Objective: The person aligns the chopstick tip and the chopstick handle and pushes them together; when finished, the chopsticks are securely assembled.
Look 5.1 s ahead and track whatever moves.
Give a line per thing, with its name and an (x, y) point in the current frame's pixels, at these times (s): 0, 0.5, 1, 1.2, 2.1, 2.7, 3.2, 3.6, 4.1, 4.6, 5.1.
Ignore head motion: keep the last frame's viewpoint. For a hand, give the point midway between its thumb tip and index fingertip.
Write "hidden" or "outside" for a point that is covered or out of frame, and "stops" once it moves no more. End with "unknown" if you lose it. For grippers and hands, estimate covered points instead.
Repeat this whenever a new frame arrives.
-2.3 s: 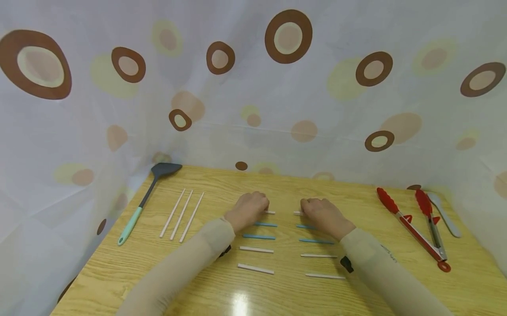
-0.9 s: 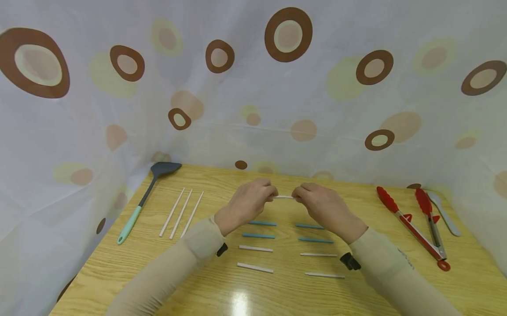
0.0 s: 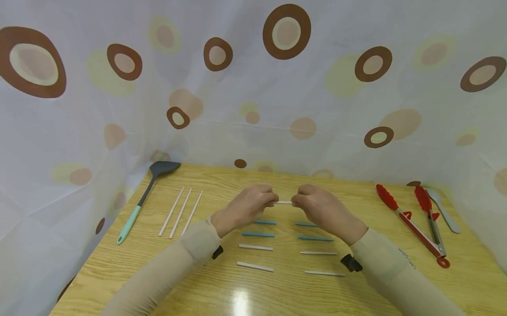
pale pink chopstick handle: (270, 202) (269, 201) (268, 202) (268, 201) (253, 200) (216, 222) (202, 227) (199, 227) stops
pale pink chopstick tip: (296, 204) (295, 203) (293, 204) (293, 202) (276, 188) (232, 198) (213, 201) (208, 202) stops
left hand: (280, 201) (279, 200) (278, 200) (278, 199) (259, 199) (223, 213) (212, 218) (208, 220) (209, 219) (216, 215) (261, 215)
right hand: (299, 203) (297, 203) (295, 203) (296, 201) (295, 195) (309, 216) (311, 225) (312, 224) (314, 221) (315, 222) (313, 218)

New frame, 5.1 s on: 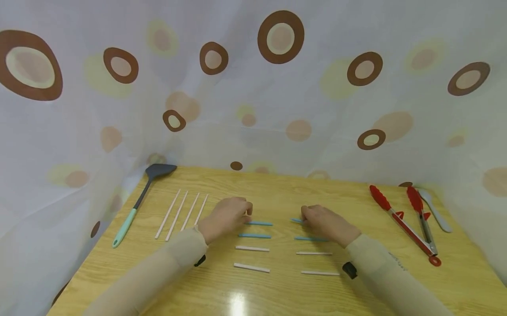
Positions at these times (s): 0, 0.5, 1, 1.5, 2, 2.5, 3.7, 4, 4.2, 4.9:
blue chopstick handle: (257, 223) (257, 222) (255, 216) (259, 208) (263, 209) (262, 207) (266, 211) (264, 215) (261, 215) (223, 224)
blue chopstick tip: (307, 222) (305, 222) (305, 221) (297, 213) (294, 209) (290, 207) (291, 211) (289, 211) (287, 208) (235, 197)
left hand: (257, 216) (266, 220) (261, 214) (269, 209) (273, 209) (272, 207) (273, 209) (272, 213) (268, 216) (232, 217)
right hand: (308, 219) (306, 219) (307, 219) (298, 213) (294, 209) (294, 207) (293, 211) (292, 212) (293, 209) (302, 228)

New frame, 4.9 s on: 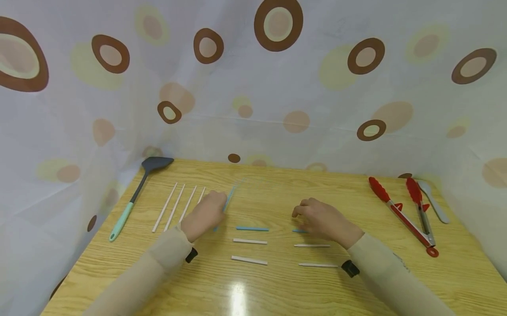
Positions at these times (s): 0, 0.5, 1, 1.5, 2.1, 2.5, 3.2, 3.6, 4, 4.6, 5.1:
blue chopstick handle: (220, 218) (206, 223) stops
blue chopstick tip: (233, 191) (215, 197) (210, 198) stops
blue chopstick handle: (253, 228) (253, 228) (253, 228) (253, 228) (253, 228) (253, 228) (253, 229) (252, 227) (252, 222) (261, 210) (261, 211)
blue chopstick tip: (309, 232) (309, 232) (309, 232) (309, 232) (309, 232) (309, 232) (308, 225) (307, 228) (307, 227) (298, 215) (292, 213)
left hand: (230, 211) (216, 215) (212, 216) (212, 218) (213, 218) (230, 217) (259, 225) (258, 222) (257, 219) (267, 209) (270, 211)
right hand: (300, 221) (308, 227) (310, 227) (309, 228) (310, 227) (309, 227) (309, 221) (308, 225) (308, 224) (299, 215) (296, 213)

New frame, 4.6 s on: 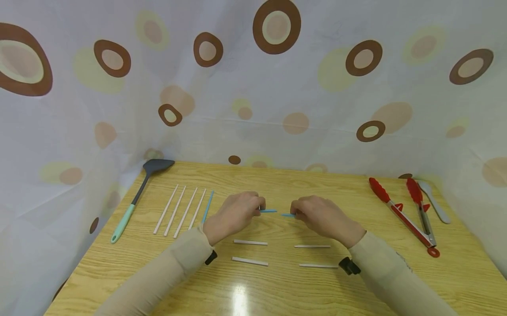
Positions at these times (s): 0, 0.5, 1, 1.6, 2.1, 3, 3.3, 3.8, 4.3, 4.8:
blue chopstick handle: (261, 212) (261, 212) (262, 212) (261, 211) (260, 210) (261, 212) (261, 211) (259, 212) (251, 217) (230, 222)
blue chopstick tip: (298, 216) (292, 213) (291, 213) (287, 211) (286, 211) (285, 213) (286, 212) (283, 212) (275, 199) (243, 196)
left hand: (267, 210) (270, 212) (271, 212) (269, 210) (268, 208) (268, 210) (268, 208) (266, 211) (258, 216) (236, 219)
right hand: (299, 216) (296, 214) (295, 212) (293, 211) (291, 211) (292, 211) (291, 210) (289, 210) (290, 208) (302, 223)

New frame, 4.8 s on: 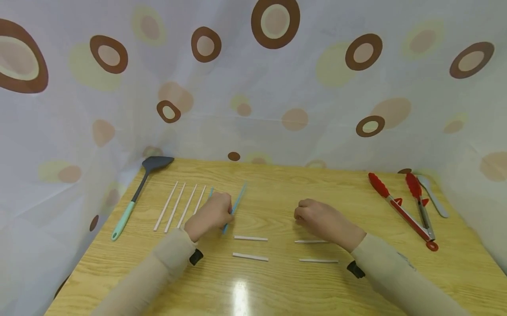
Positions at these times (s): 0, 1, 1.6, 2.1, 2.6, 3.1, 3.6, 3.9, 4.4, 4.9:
blue chopstick handle: (230, 219) (216, 224) stops
blue chopstick tip: (242, 193) (222, 197) stops
pale pink chopstick handle: (251, 238) (251, 238) (251, 238) (251, 238) (251, 238) (251, 238) (251, 239) (252, 230) (256, 215) (260, 209)
pale pink chopstick tip: (312, 241) (312, 241) (312, 241) (312, 241) (312, 241) (312, 241) (309, 232) (307, 222) (303, 214) (294, 211)
left hand: (236, 216) (225, 218) (224, 220) (228, 216) (252, 222) (262, 237) (260, 234) (261, 226) (267, 215) (269, 209)
right hand: (301, 219) (314, 234) (315, 238) (315, 238) (315, 237) (315, 237) (311, 227) (309, 218) (303, 212) (295, 211)

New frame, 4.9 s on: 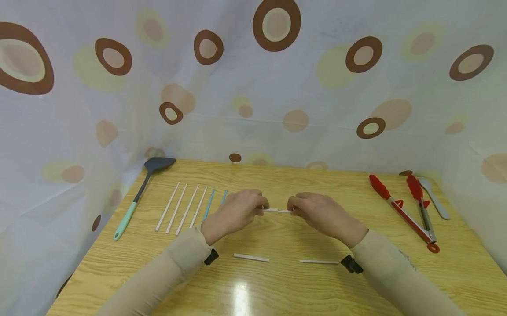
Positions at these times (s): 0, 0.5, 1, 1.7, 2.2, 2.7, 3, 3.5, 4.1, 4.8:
pale pink chopstick handle: (261, 210) (263, 210) (264, 208) (265, 207) (264, 211) (263, 215) (255, 212) (234, 221) (228, 224) (225, 226)
pale pink chopstick tip: (295, 212) (292, 210) (291, 209) (290, 207) (289, 205) (285, 200) (276, 188) (244, 193) (234, 198) (231, 198)
left hand: (270, 210) (272, 209) (273, 208) (272, 207) (275, 210) (272, 212) (264, 211) (240, 218) (236, 220) (234, 217)
right hand: (296, 212) (295, 211) (297, 210) (293, 208) (296, 208) (292, 201) (297, 204) (312, 236) (325, 259) (325, 258)

